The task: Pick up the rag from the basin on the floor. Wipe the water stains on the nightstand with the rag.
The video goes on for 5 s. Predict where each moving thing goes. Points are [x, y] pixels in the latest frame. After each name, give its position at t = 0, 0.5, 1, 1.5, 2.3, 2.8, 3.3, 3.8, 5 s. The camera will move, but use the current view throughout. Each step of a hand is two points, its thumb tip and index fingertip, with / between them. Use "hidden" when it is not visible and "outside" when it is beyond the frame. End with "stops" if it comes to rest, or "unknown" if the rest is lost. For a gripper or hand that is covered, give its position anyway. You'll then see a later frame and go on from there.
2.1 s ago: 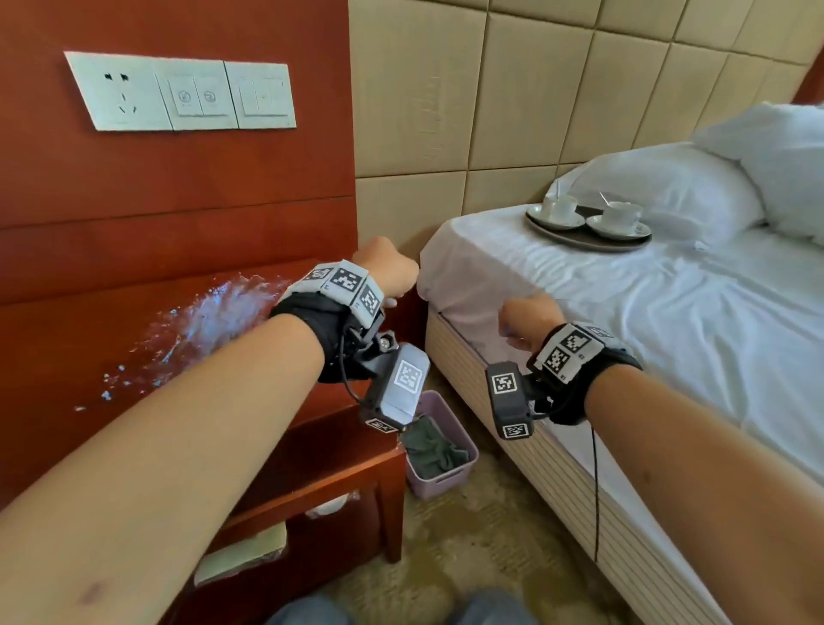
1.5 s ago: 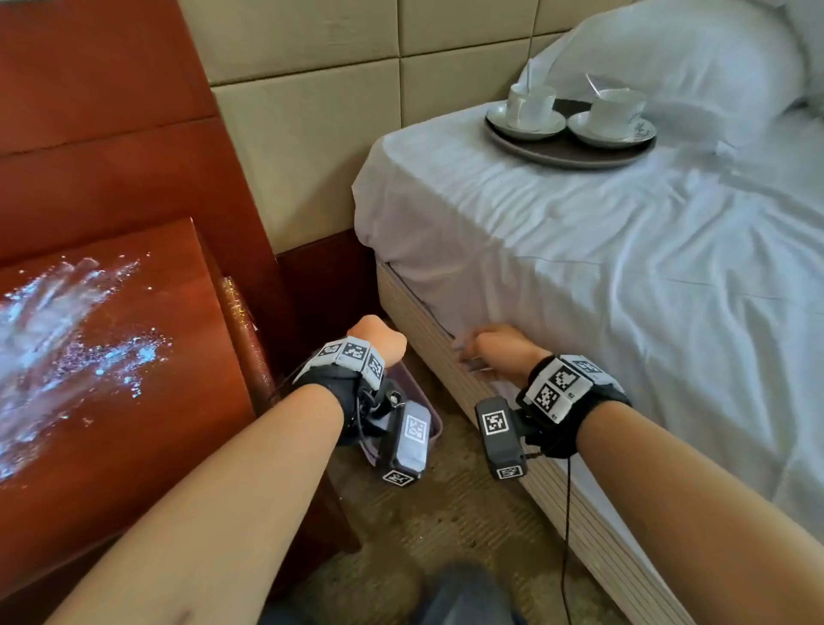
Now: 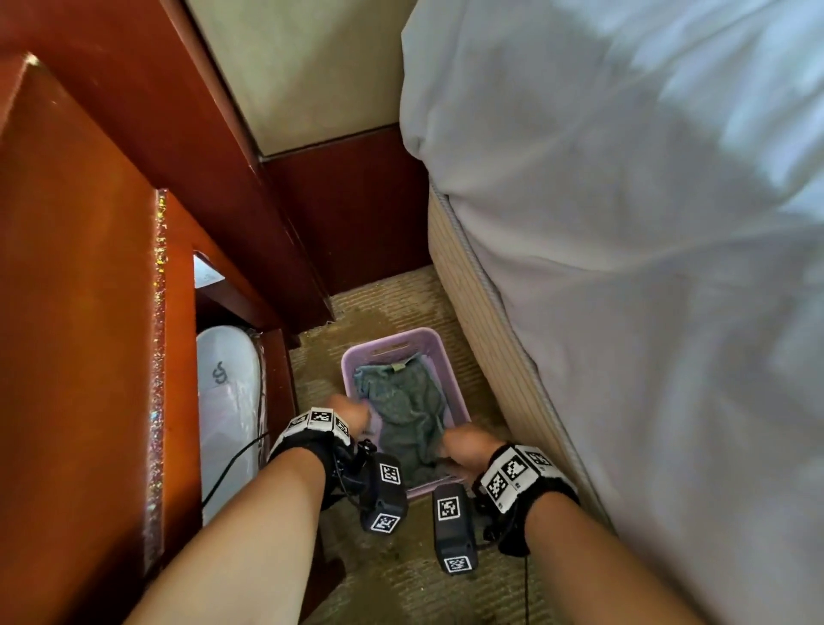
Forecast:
green rag: [406, 412] [459, 432] [428, 390] hidden hidden hidden hidden outside outside

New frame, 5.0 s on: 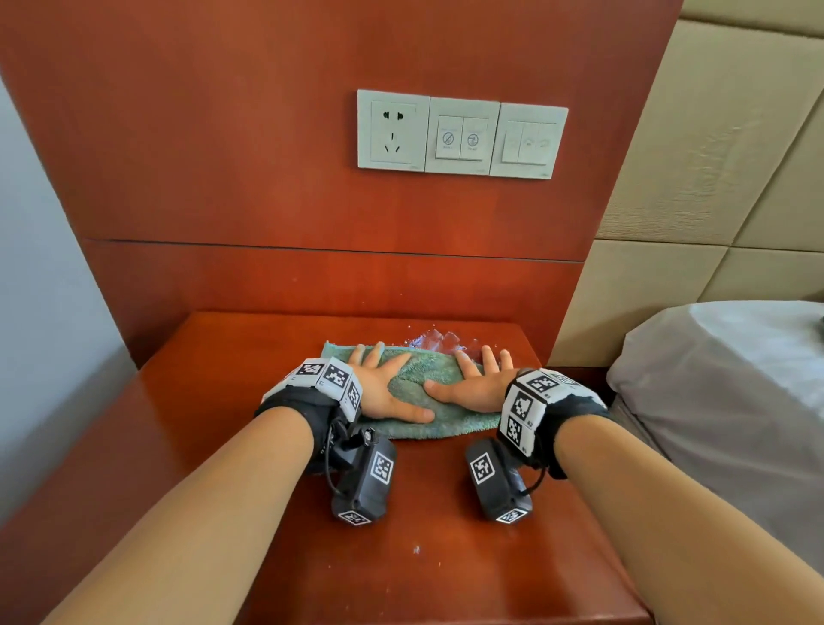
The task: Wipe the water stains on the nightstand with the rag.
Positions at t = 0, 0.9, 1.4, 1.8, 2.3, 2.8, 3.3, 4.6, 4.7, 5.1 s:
green rag: [416, 389] [370, 366] [423, 371] [425, 357] [288, 354] [182, 368] [175, 368] [455, 345] [454, 345] [462, 384]
left hand: [431, 421]/[408, 353] [395, 388]/[361, 337] [443, 397]/[427, 348] [435, 374]/[418, 330] [296, 366]/[283, 325] [187, 373]/[169, 335] [184, 375]/[147, 343] [470, 369]/[440, 319] [470, 370]/[439, 319] [472, 425]/[442, 355]
right hand: [421, 388]/[456, 356] [384, 354]/[443, 332] [437, 352]/[486, 353] [441, 343]/[489, 325] [309, 335]/[364, 314] [187, 347]/[223, 317] [172, 354]/[186, 319] [470, 339]/[512, 316] [471, 340]/[512, 317] [478, 381]/[525, 358]

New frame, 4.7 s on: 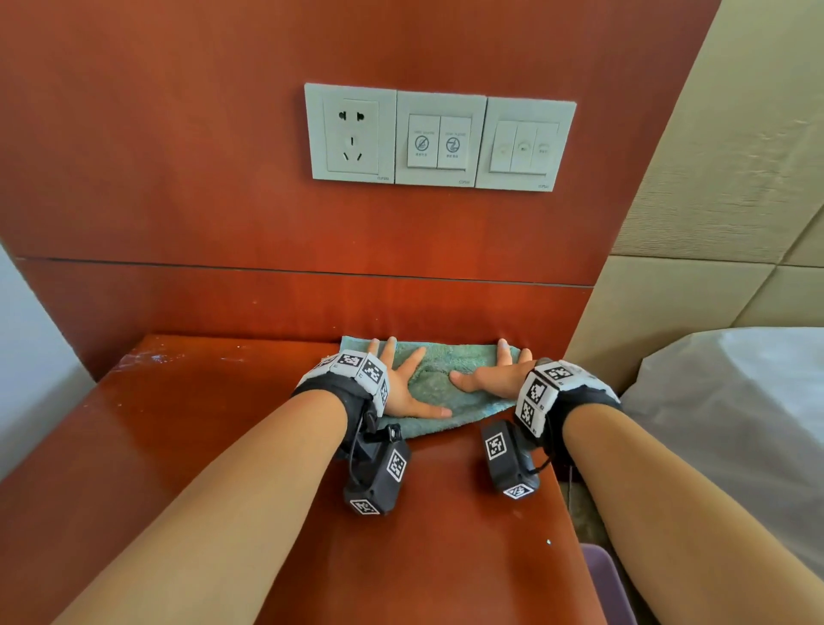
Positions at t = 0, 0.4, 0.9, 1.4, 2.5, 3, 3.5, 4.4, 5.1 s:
green rag: [434, 381] [434, 437] [429, 613] outside [154, 408] [199, 366] [334, 367] [467, 408] [460, 592]
left hand: [447, 418]/[420, 349] [438, 498]/[415, 399] outside/[404, 548] outside/[135, 590] [115, 477]/[127, 362] [169, 418]/[163, 324] [329, 403]/[294, 328] [476, 475]/[450, 371] outside/[442, 522]
right hand: [452, 378]/[506, 346] [451, 439]/[516, 401] outside/[543, 546] outside/[313, 528] [134, 412]/[240, 359] [193, 358]/[270, 336] [335, 367]/[393, 338] [472, 426]/[502, 362] [474, 623]/[508, 512]

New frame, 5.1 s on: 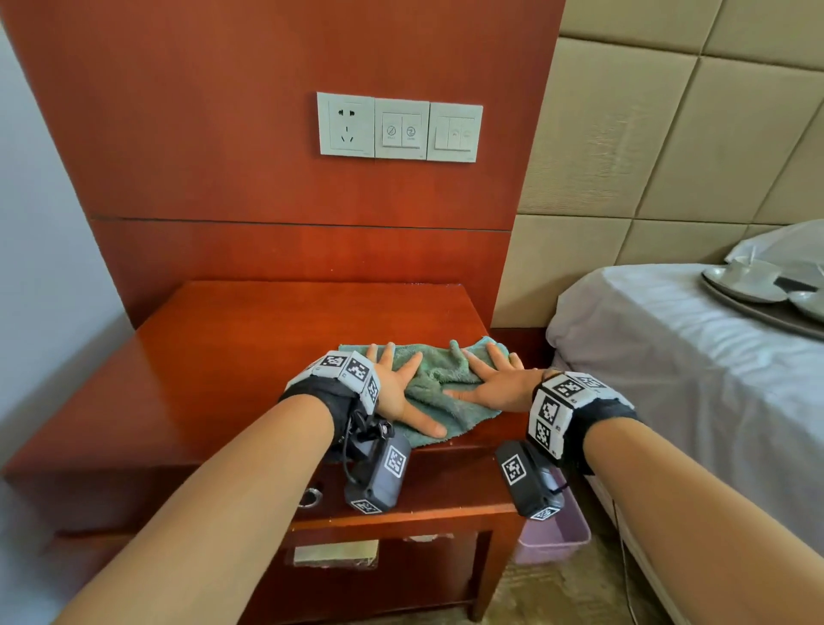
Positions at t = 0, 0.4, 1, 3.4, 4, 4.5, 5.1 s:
green rag: [433, 384] [425, 423] [302, 428] [440, 350] [405, 301] [340, 300] [203, 308]
left hand: [438, 438]/[419, 355] [386, 491]/[409, 383] [245, 485]/[298, 389] [429, 380]/[442, 326] [399, 325]/[398, 282] [334, 315]/[334, 280] [193, 320]/[185, 283]
right hand: [442, 395]/[460, 350] [431, 442]/[459, 383] [304, 473]/[323, 384] [431, 355]/[477, 335] [408, 301]/[457, 280] [347, 295]/[401, 278] [213, 302]/[220, 284]

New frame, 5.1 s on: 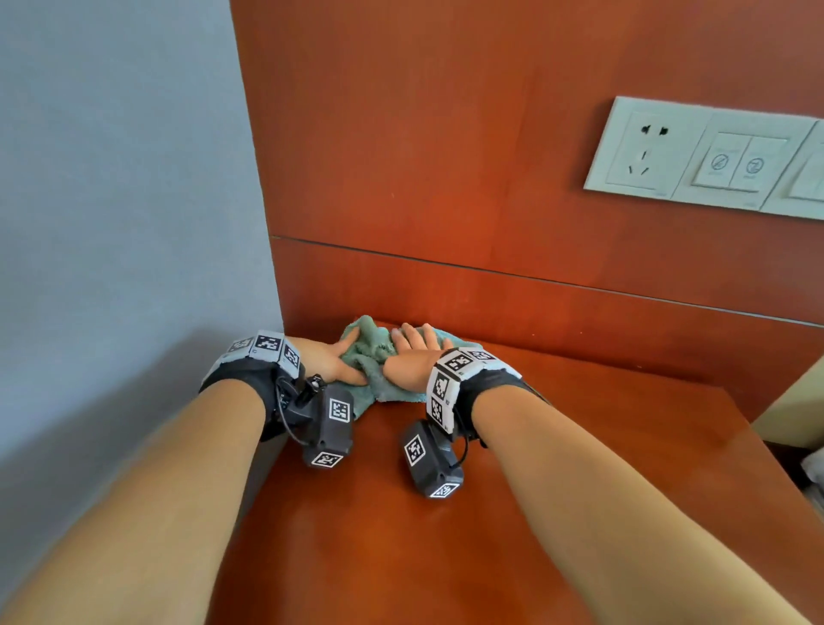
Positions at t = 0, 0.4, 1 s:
green rag: [375, 363] [356, 357] [565, 380]
left hand: [366, 385]/[356, 324] [352, 373]/[347, 354] [557, 389]/[533, 355]
right hand: [390, 363]/[393, 331] [375, 358]/[358, 327] [589, 395]/[592, 365]

